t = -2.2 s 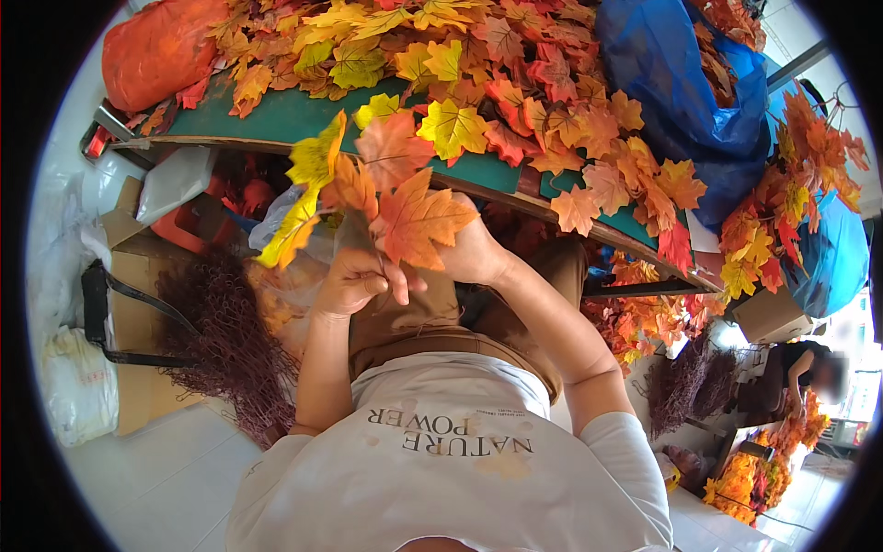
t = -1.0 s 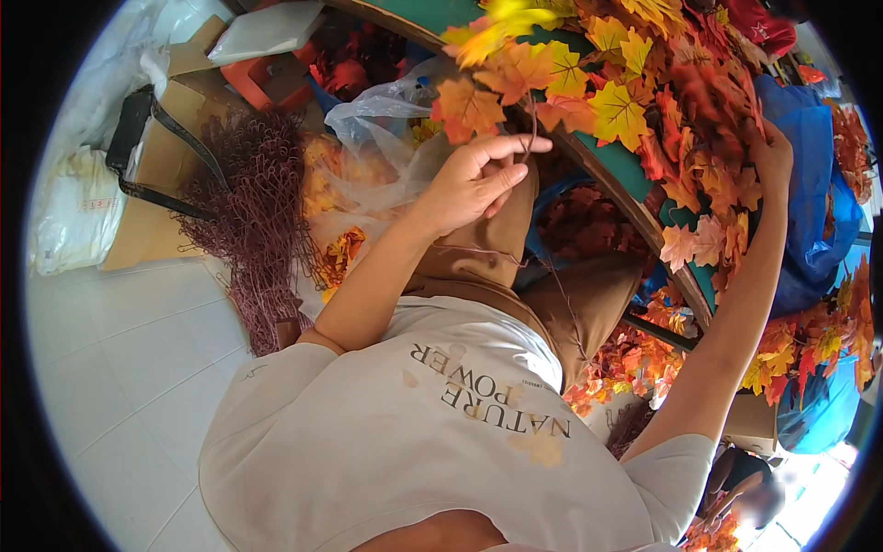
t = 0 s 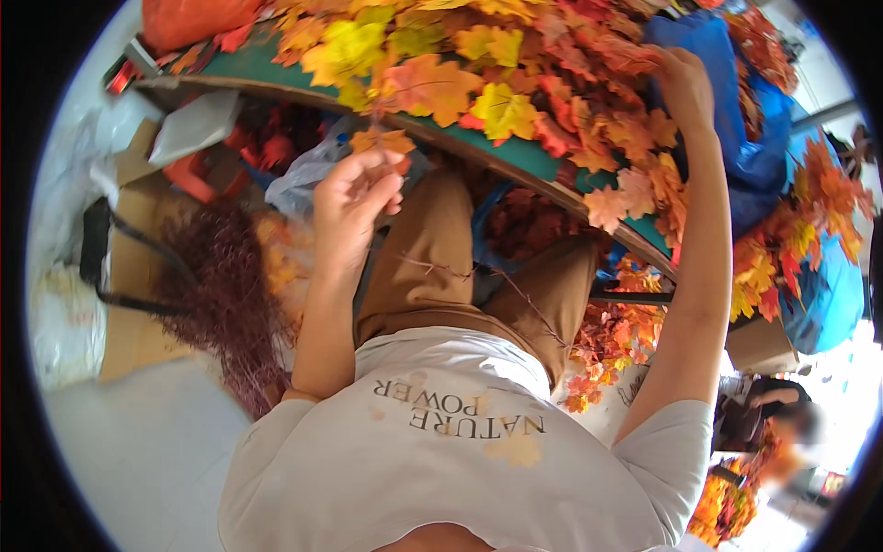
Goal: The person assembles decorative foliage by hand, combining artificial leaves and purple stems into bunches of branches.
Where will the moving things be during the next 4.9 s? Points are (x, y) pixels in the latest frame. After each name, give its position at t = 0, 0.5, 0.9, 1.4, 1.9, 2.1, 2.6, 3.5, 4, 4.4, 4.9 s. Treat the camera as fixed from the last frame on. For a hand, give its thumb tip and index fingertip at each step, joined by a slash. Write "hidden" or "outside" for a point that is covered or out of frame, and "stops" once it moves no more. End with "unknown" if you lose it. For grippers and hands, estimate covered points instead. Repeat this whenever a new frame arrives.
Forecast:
purple stem branch with autumn leaves: (382, 88) (362, 120) (387, 143) (390, 148) (385, 161) (392, 162) (410, 153) (406, 156) (402, 165) (358, 200) (363, 191)
red-orange and pink leaf sprig: (628, 55) (634, 76) (479, 160) (475, 169) (478, 172) (487, 173) (488, 176) (500, 187) (486, 193) (474, 186) (471, 182)
left hand: (392, 179)/(392, 158) (424, 187)/(420, 166) (459, 206)/(453, 187) (459, 208)/(454, 189) (453, 206)/(449, 196) (461, 209)/(465, 194) (464, 216)/(465, 189) (466, 213)/(462, 189) (462, 213)/(460, 198) (453, 210)/(451, 207) (454, 222)/(449, 216)
right hand: (657, 59)/(650, 42) (621, 96)/(624, 90) (487, 194)/(484, 185) (484, 199)/(480, 193) (473, 211)/(475, 207) (483, 212)/(485, 206) (491, 209)/(489, 202) (484, 211)/(487, 207) (480, 214)/(485, 203) (468, 210)/(468, 201) (468, 218)/(458, 223)

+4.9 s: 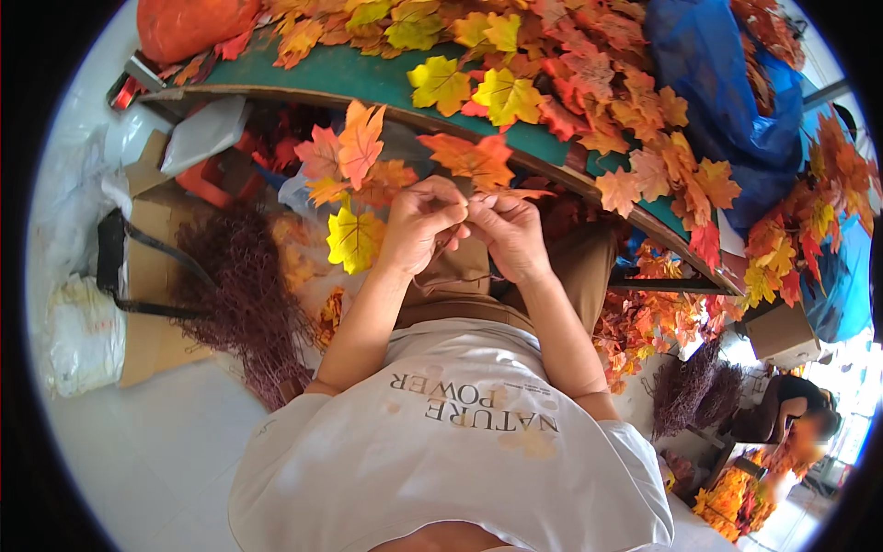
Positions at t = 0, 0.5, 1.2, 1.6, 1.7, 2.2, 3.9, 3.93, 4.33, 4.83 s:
purple stem branch with autumn leaves: (370, 179) (368, 181) (358, 162) (371, 148) (377, 149) (369, 163) (384, 170) (384, 170) (388, 169) (395, 160)
red-orange and pink leaf sprig: (480, 166) (416, 144) (388, 152) (403, 143) (411, 149) (398, 153) (413, 164) (413, 164) (420, 164) (420, 158)
golden yellow leaf sprig: hidden hidden outside outside outside (506, 148) (514, 171) (514, 171) (529, 177) (521, 189)
left hand: (464, 207)/(459, 201) (419, 168)/(417, 172) (411, 169)/(419, 171) (427, 174)/(438, 155) (434, 178)/(444, 154) (473, 195)/(465, 162) (484, 211)/(473, 174) (484, 211)/(474, 174) (489, 211)/(487, 179) (482, 211)/(483, 188)
right hand: (478, 202)/(468, 208) (459, 215)/(450, 210) outside outside outside (527, 159)/(525, 148) (504, 203)/(502, 193) (504, 205)/(502, 195) (509, 203)/(506, 195) (492, 210)/(493, 200)

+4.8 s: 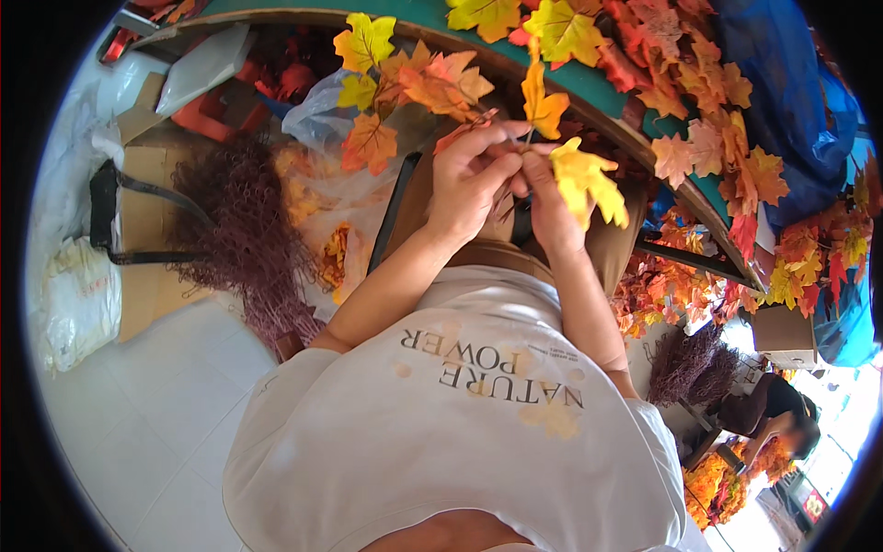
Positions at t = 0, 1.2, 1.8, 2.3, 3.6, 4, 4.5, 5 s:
purple stem branch with autumn leaves: (417, 90) (497, 120) (446, 116) (450, 125) (458, 123) stops
golden yellow leaf sprig: (563, 138) (536, 87) (440, 86) (457, 110) (467, 113) stops
pale pink and orange leaf sprig: (687, 152) (706, 151) (758, 140) (579, 127) (572, 137) (569, 139) (572, 141) (581, 149)
left hand: (519, 159)/(522, 131) (510, 144)/(549, 130) (530, 164)/(522, 127) (544, 182)/(533, 143) (543, 177)/(532, 144) stops
right hand: (529, 158)/(531, 147) (659, 118)/(676, 125) (736, 162)/(737, 160) (569, 154)/(561, 151) (557, 154)/(552, 154) (555, 154)/(548, 155) (553, 156)/(548, 155) (553, 159)/(541, 159)

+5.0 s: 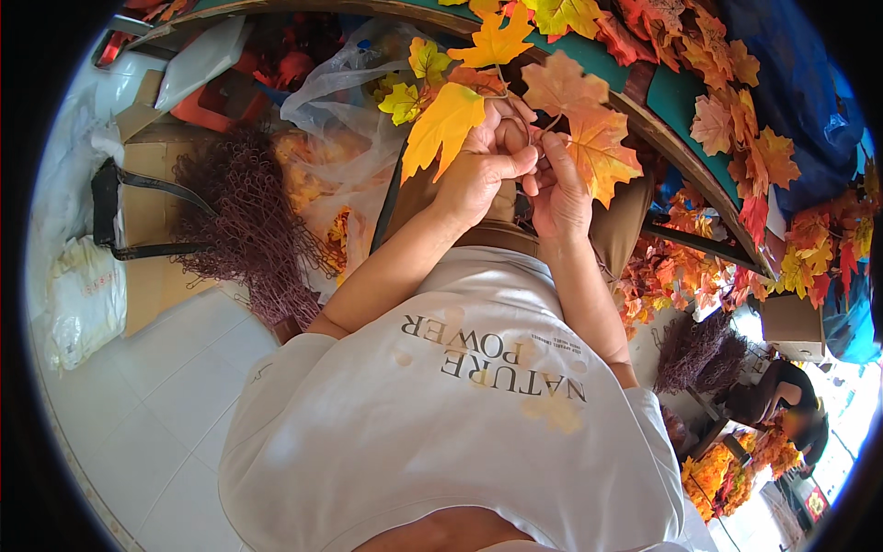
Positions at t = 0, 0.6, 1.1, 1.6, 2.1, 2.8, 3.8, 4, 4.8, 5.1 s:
purple stem branch with autumn leaves: (455, 97) (484, 99) (502, 84) (490, 76) (471, 66) (442, 72) (417, 83) (428, 68) (453, 66) (456, 70)
golden yellow leaf sprig: (465, 87) (466, 103) (492, 58) (466, 47) (453, 37) (411, 47) (369, 86) (380, 54) (413, 41) (416, 38)
pale pink and orange leaf sprig: (582, 120) (541, 122) (562, 115) (529, 103) (544, 70) (467, 60) (428, 56) (444, 48) (478, 47) (478, 49)
dark-veined orange-red leaf sprig: hidden hidden hidden hidden hidden hidden hidden (677, 15) (742, 7) (739, 31)
left hand: (538, 150)/(533, 121) (528, 157)/(524, 125) (511, 141)/(513, 116) (481, 115)/(478, 106) (516, 121)/(523, 94) (476, 98)/(476, 83) (486, 113)/(494, 109) (487, 116)/(491, 110) (505, 119)/(514, 117) (502, 122)/(513, 117)
right hand: (555, 134)/(543, 134) (531, 146)/(539, 142) (532, 135)/(543, 120) (520, 147)/(523, 132) (547, 116)/(524, 119) (504, 153)/(509, 128) (694, 45)/(692, 28) (698, 28)/outside (746, 10)/outside (748, 33)/(745, 28)

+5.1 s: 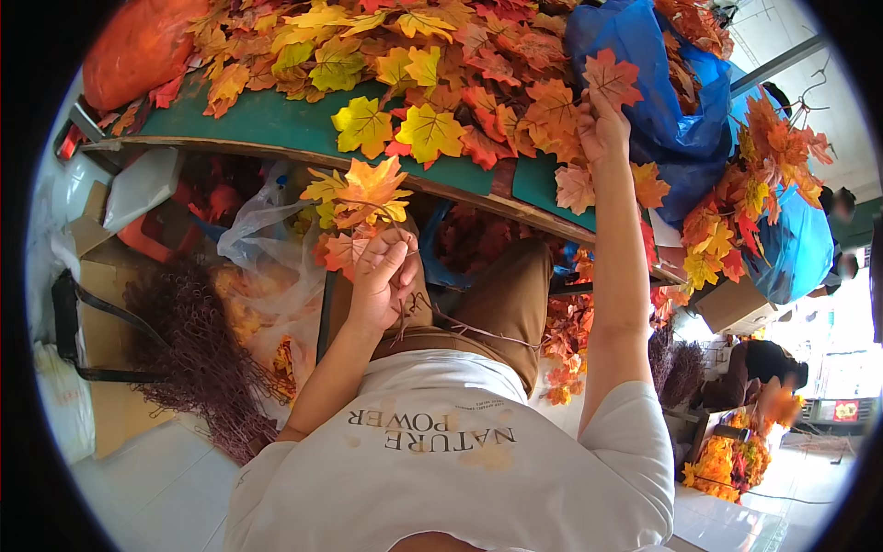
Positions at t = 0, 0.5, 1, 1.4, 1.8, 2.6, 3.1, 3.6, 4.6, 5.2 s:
purple stem branch with autumn leaves: (359, 210) (357, 220) (363, 228) (361, 228) (363, 226) (378, 221) (379, 220) (325, 222) (328, 214) (323, 205)
golden yellow leaf sprig: (326, 188) (323, 207) (330, 210) (331, 211) (334, 207) (351, 199) (346, 199) hidden hidden hidden
pale pink and orange leaf sprig: (373, 189) (376, 194) (378, 196) (376, 194) (387, 188) (408, 190) (402, 193) (311, 202) (311, 194) (302, 184)
dark-veined orange-red leaf sprig: (586, 90) (489, 203) (464, 218) (458, 218) (466, 226) (475, 229) (470, 242) (400, 199) (338, 216) (328, 209)
left hand: (400, 245)/(407, 239) (426, 251)/(416, 226) (431, 261)/(420, 234) (432, 260)/(420, 234) (432, 261)/(423, 237) (440, 261)/(433, 240) (434, 260)/(431, 240) (375, 227)/(364, 220) (382, 243)/(381, 236) (369, 237)/(369, 229)
right hand: (593, 88)/(591, 84) (475, 217)/(483, 206) (454, 243)/(452, 239) (451, 246)/(450, 247) (445, 251)/(448, 251) (453, 255)/(460, 255) (445, 256)/(453, 252) (410, 286)/(407, 276) (482, 108)/(476, 90) (533, 137)/(536, 107)

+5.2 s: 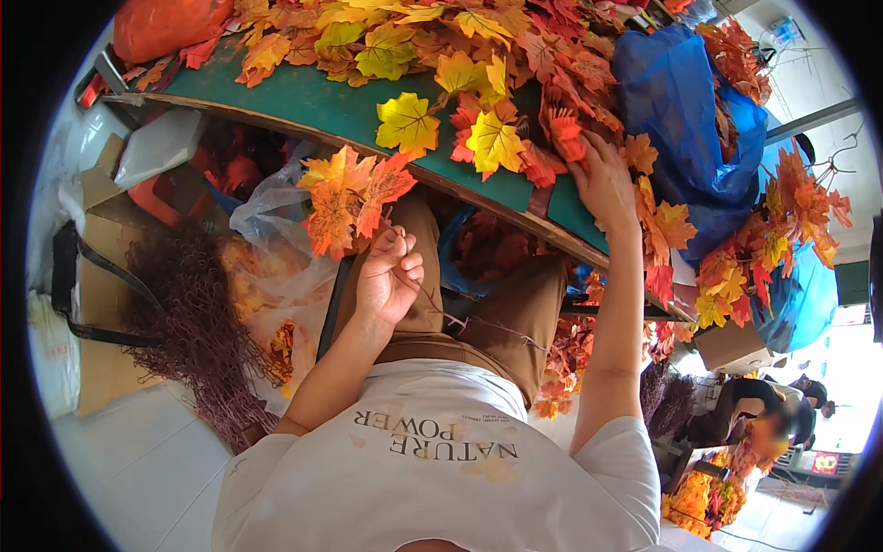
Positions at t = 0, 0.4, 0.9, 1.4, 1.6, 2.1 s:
purple stem branch with autumn leaves: (355, 199) (359, 200) (360, 203) (330, 204) (334, 218) (313, 241)
pale pink and orange leaf sprig: (335, 174) (340, 175) (340, 178) (309, 174) (310, 189) hidden
dark-veined orange-red leaf sprig: (359, 204) (363, 206) (369, 209) (337, 207) (342, 225) (321, 260)
yellow-green leaf sprig: (450, 132) (450, 132) (426, 109) (432, 119) stops
left hand: (398, 239)/(399, 232) (400, 242)/(401, 236) (403, 246)/(402, 240) (370, 231)/(370, 227) (371, 247)/(371, 239) (335, 254)/(352, 251)
right hand: (575, 162)/(583, 133) (582, 173)/(584, 129) (483, 142)/(465, 125) (480, 274)/(473, 267) (509, 290)/(502, 289) (467, 250)/(462, 238)

